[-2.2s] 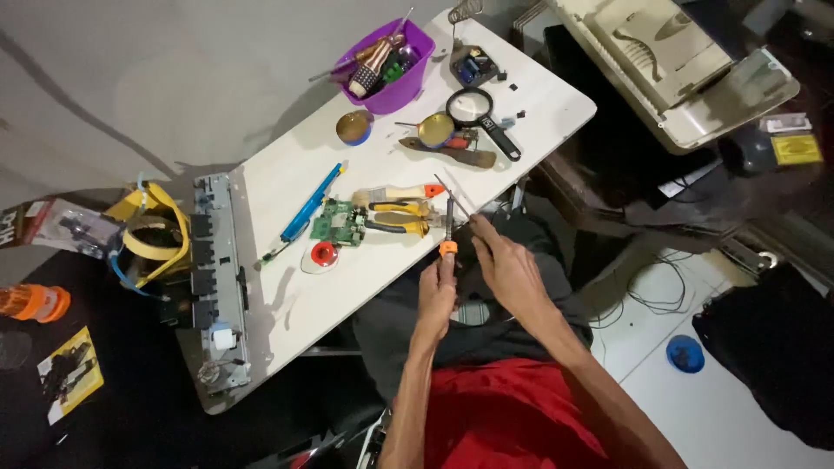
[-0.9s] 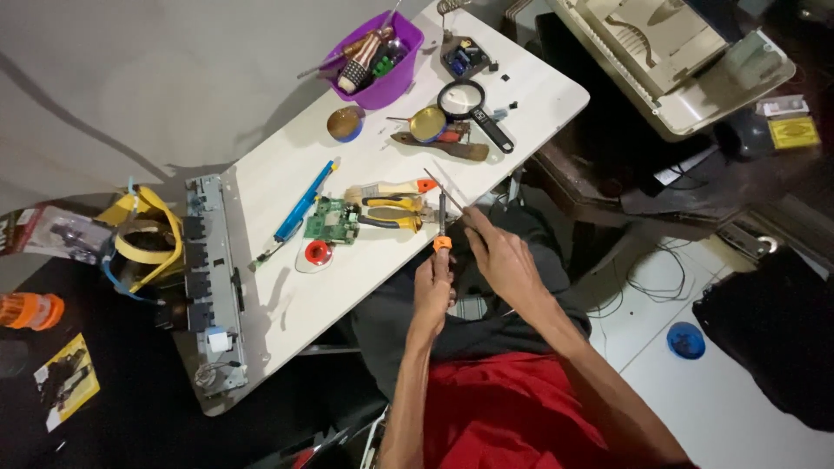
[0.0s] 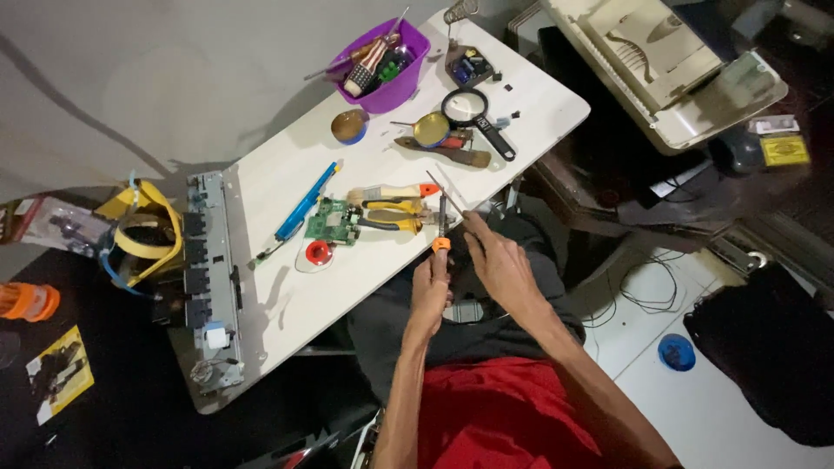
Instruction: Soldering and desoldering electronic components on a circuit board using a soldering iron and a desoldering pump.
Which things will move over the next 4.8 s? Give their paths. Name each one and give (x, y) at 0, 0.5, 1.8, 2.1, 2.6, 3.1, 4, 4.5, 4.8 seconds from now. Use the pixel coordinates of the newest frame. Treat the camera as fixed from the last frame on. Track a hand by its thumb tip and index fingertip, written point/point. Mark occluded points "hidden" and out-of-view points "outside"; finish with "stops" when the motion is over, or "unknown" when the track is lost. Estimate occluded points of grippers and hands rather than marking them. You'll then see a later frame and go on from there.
left hand: (440, 249)/(453, 268) (441, 250)/(452, 267) (440, 251)/(451, 262) (441, 252)/(454, 266) (439, 249)/(451, 266) (439, 250)/(450, 268) (448, 252)/(456, 266) (448, 252)/(456, 267) (453, 246)/(444, 253)
right hand: (467, 239)/(463, 211) (462, 229)/(460, 201) (460, 232)/(460, 201) (459, 227)/(457, 198) (464, 231)/(462, 204) (462, 232)/(458, 205) (487, 243)/(475, 214) (480, 243)/(472, 214) (471, 233)/(466, 207)

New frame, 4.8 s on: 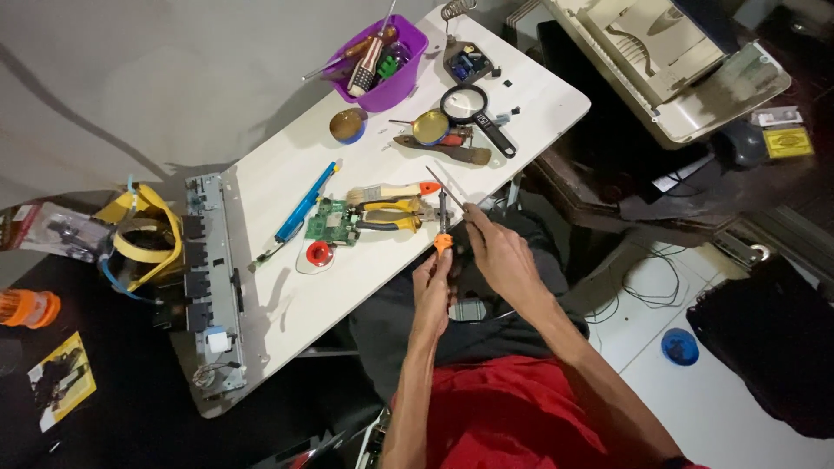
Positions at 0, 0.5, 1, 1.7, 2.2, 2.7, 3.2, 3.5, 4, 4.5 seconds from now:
left hand: (454, 245)/(444, 251) (448, 251)/(458, 257) (449, 250)/(457, 256) (446, 252)/(455, 264) (446, 251)/(455, 260) (445, 253)/(455, 262) (443, 252)/(448, 270) stops

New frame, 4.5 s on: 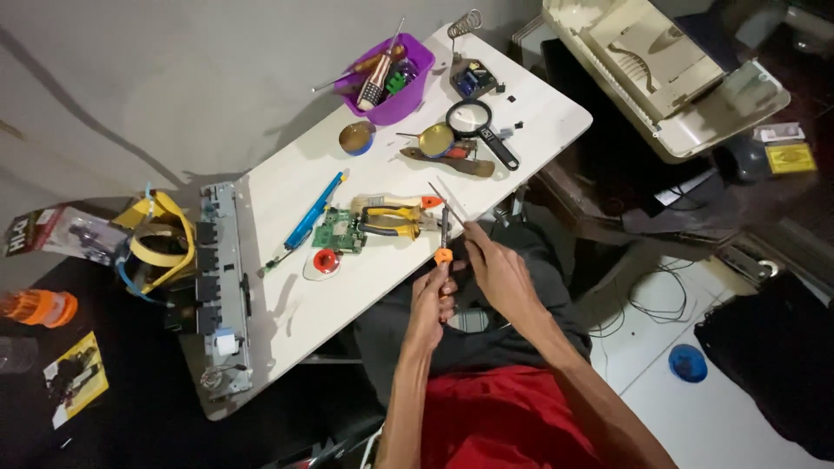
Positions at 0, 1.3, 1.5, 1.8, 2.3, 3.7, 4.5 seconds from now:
right hand: (470, 248)/(466, 224) (468, 236)/(469, 216) (469, 243)/(470, 220) (468, 242)/(469, 220) (461, 238)/(463, 218) (469, 227)/(469, 209) (457, 240)/(459, 216)

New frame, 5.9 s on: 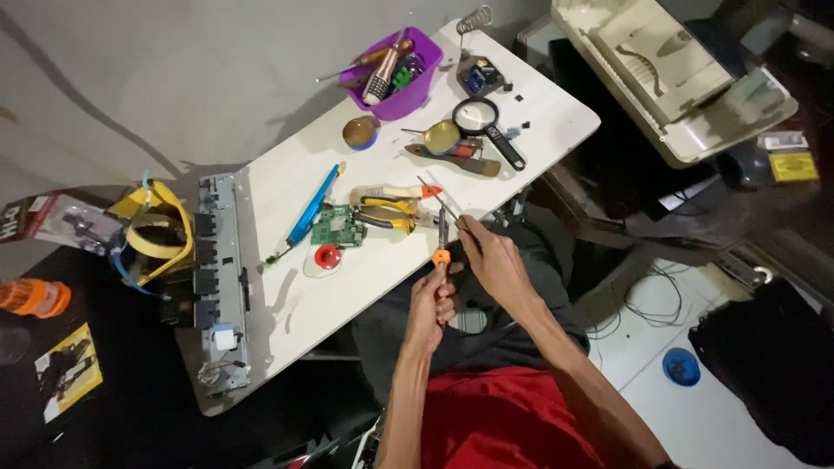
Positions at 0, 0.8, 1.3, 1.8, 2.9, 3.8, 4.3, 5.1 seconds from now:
thin metal file with brown handle: (453, 215) (483, 214) (498, 211) (460, 186) (470, 219) (475, 216) (467, 218) (459, 187)
left hand: (445, 262)/(443, 281) (435, 260)/(459, 265) (443, 263)/(459, 268) (419, 262)/(452, 269) (432, 272)/(450, 270) (438, 269)/(454, 274) (430, 270)/(449, 275) (423, 265)/(438, 280)
right hand: (458, 236)/(459, 217) (490, 234)/(493, 229) (482, 254)/(492, 256) (441, 235)/(454, 203) (435, 270)/(449, 259) (439, 270)/(457, 270) (431, 268)/(457, 264) (433, 234)/(450, 224)

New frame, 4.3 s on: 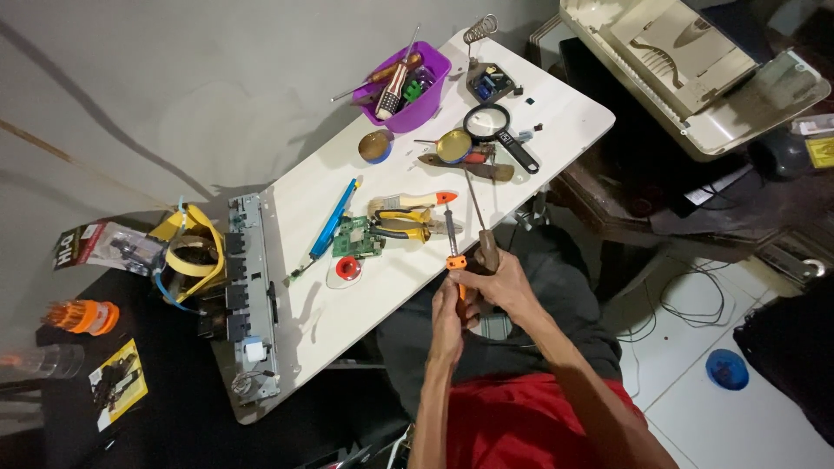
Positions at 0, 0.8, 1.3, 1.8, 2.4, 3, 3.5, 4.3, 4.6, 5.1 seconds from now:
thin metal file with brown handle: (482, 224) (473, 194) (501, 199) (496, 233) (484, 239) stops
right hand: (449, 276)/(475, 271) (450, 242)/(466, 231) (476, 236)/(485, 225) (511, 258)/(507, 249) (498, 270)/(488, 243) (487, 258)/(478, 227) (493, 268)/(484, 240) (492, 257)/(485, 234) (490, 255)/(482, 234) (492, 265)/(482, 237)

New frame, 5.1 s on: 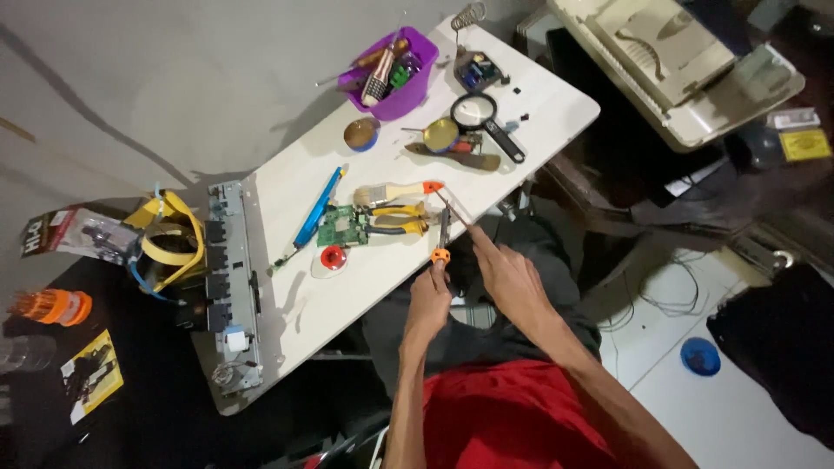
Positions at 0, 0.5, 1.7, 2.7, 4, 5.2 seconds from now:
thin metal file with brown handle: (467, 225) (465, 217) (465, 218) (464, 226) (457, 212) (450, 204)
right hand: (477, 253)/(468, 225) (472, 240)/(464, 214) (475, 247)/(467, 217) (476, 253)/(466, 222) (471, 244)/(457, 212) (462, 233)/(452, 202)

